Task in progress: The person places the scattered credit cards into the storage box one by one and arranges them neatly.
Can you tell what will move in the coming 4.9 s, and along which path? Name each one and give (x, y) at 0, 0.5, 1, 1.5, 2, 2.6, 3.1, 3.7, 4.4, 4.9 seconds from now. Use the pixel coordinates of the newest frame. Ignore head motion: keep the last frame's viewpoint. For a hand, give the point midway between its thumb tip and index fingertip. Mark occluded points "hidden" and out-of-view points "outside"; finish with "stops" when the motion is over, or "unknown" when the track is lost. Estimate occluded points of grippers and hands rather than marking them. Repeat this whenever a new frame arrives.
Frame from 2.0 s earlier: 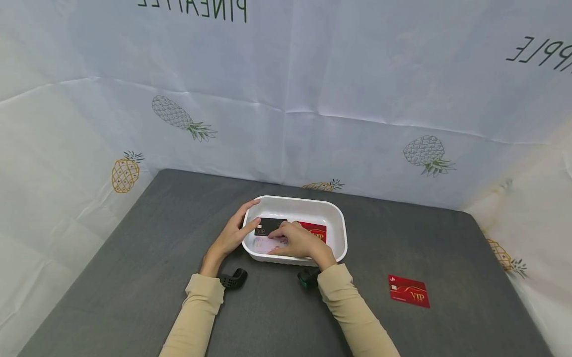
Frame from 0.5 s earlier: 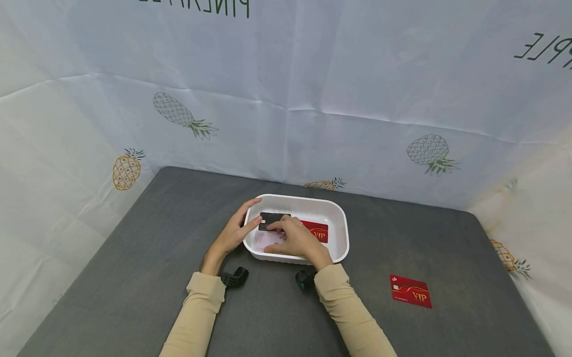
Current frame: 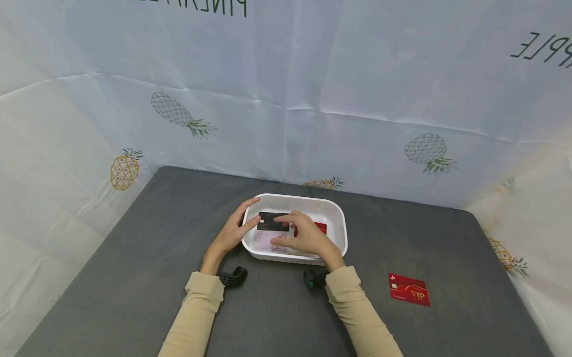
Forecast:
right hand: (272, 234) (287, 232) (303, 236) (325, 247) (347, 262) (378, 283) (396, 289) (406, 291) stops

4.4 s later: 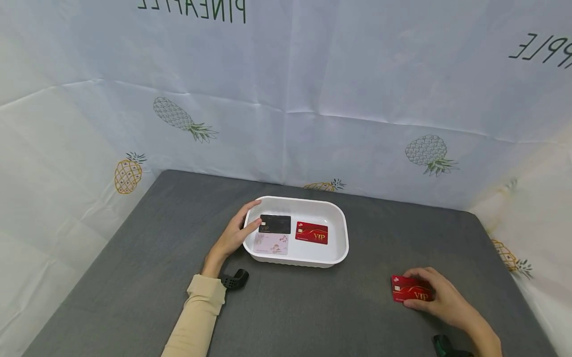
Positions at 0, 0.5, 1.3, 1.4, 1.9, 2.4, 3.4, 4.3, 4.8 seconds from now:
red VIP card: (412, 290) (410, 292) (396, 271) (391, 267) (371, 246) (349, 236) (326, 238) (309, 249) (306, 248)
right hand: (407, 295) (406, 295) (389, 272) (385, 269) (364, 249) (344, 240) (321, 241) (308, 252) (305, 251)

